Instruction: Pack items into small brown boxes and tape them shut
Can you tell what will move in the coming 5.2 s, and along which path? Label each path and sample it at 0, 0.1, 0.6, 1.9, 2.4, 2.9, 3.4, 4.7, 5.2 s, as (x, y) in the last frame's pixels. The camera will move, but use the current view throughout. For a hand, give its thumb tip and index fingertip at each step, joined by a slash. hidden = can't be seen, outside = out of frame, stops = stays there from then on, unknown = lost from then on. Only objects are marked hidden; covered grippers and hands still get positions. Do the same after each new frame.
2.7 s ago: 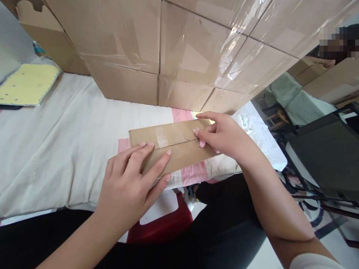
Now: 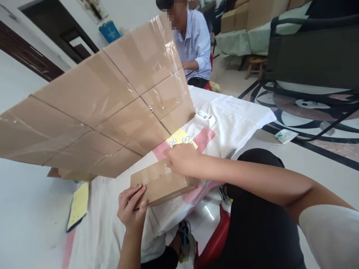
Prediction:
taped small brown box: (162, 183) (163, 181) (209, 138) (201, 85) (203, 88) stops
yellow dotted backing sheet: (79, 205) (79, 205) (79, 205) (79, 205) (79, 205) (79, 205) (79, 205) (89, 193) (90, 193)
left hand: (144, 197)/(145, 189) (144, 195)/(146, 188) (143, 196)/(137, 187) unknown
right hand: (168, 164)/(170, 160) (173, 168)/(171, 162) (234, 150)/(229, 116) (201, 89)/(210, 75) (200, 83)/(211, 64) (165, 167)/(161, 166) (154, 184)/(150, 182) stops

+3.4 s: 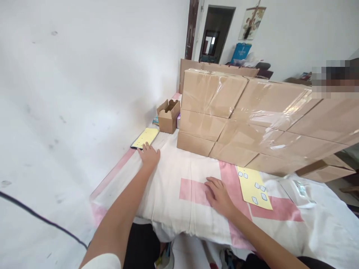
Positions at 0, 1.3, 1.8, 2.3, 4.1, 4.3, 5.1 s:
yellow dotted backing sheet: (146, 137) (153, 138) (155, 139) (160, 139) (169, 147) (168, 147) (163, 144)
turquoise patterned pouch: (156, 120) (156, 120) (156, 120) (156, 120) (153, 117) (149, 122) (176, 146)
left hand: (157, 150)/(153, 145) (148, 141)/(145, 139) (150, 140)/(146, 138) (152, 139)/(148, 137) (164, 144)/(166, 142) unknown
right hand: (209, 191)/(205, 185) (210, 191)/(205, 186) (211, 193)/(206, 187) (167, 144)/(165, 144) (151, 123)/(149, 122) (157, 124)/(153, 123) (182, 152)/(183, 152)

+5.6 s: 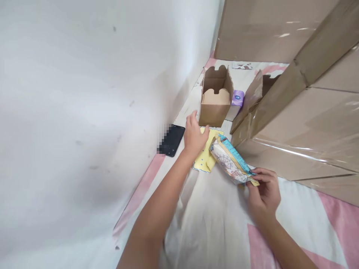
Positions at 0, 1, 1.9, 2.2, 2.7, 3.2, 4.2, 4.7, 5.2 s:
turquoise patterned pouch: (231, 159) (231, 156) (236, 158) (235, 158) (237, 158) (238, 157) (237, 157) (230, 161) (255, 182)
open small brown box: (217, 96) (217, 96) (217, 96) (217, 96) (217, 96) (217, 96) (217, 96) (220, 91) (188, 175)
left hand: (207, 125)/(199, 110) (173, 151)/(168, 145) (168, 163)/(163, 151) (168, 163)/(162, 151) (178, 152)/(167, 143) (180, 140)/(170, 135) (182, 138)/(176, 136) (217, 102)/(196, 80) (183, 188)/(121, 167)
right hand: (246, 179)/(251, 179) (246, 175)/(248, 176) (248, 175)/(249, 176) (246, 175)/(248, 175) (247, 175)/(249, 175) (248, 175)/(249, 175) (248, 175)/(249, 174) (235, 176)/(246, 157) (281, 195)/(267, 184)

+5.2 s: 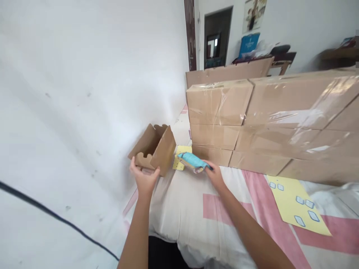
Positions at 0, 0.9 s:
turquoise patterned pouch: (192, 161) (233, 198)
open small brown box: (154, 149) (228, 203)
left hand: (159, 166)/(134, 155) (188, 192)/(189, 173)
right hand: (205, 166)/(200, 163) (256, 211)/(243, 194)

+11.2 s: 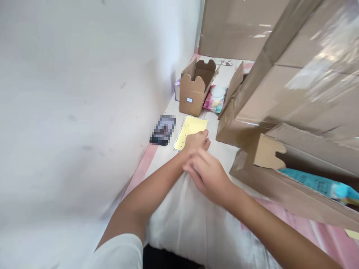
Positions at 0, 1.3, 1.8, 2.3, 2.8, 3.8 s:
yellow dotted backing sheet: (190, 132) (190, 160) stops
left hand: (208, 139)/(205, 137) (174, 154)/(169, 151) (166, 153)/(165, 154) (163, 154)/(161, 150) (181, 142)/(177, 137) (258, 154)/(244, 143)
right hand: (200, 181)/(197, 184) outside outside outside outside unknown

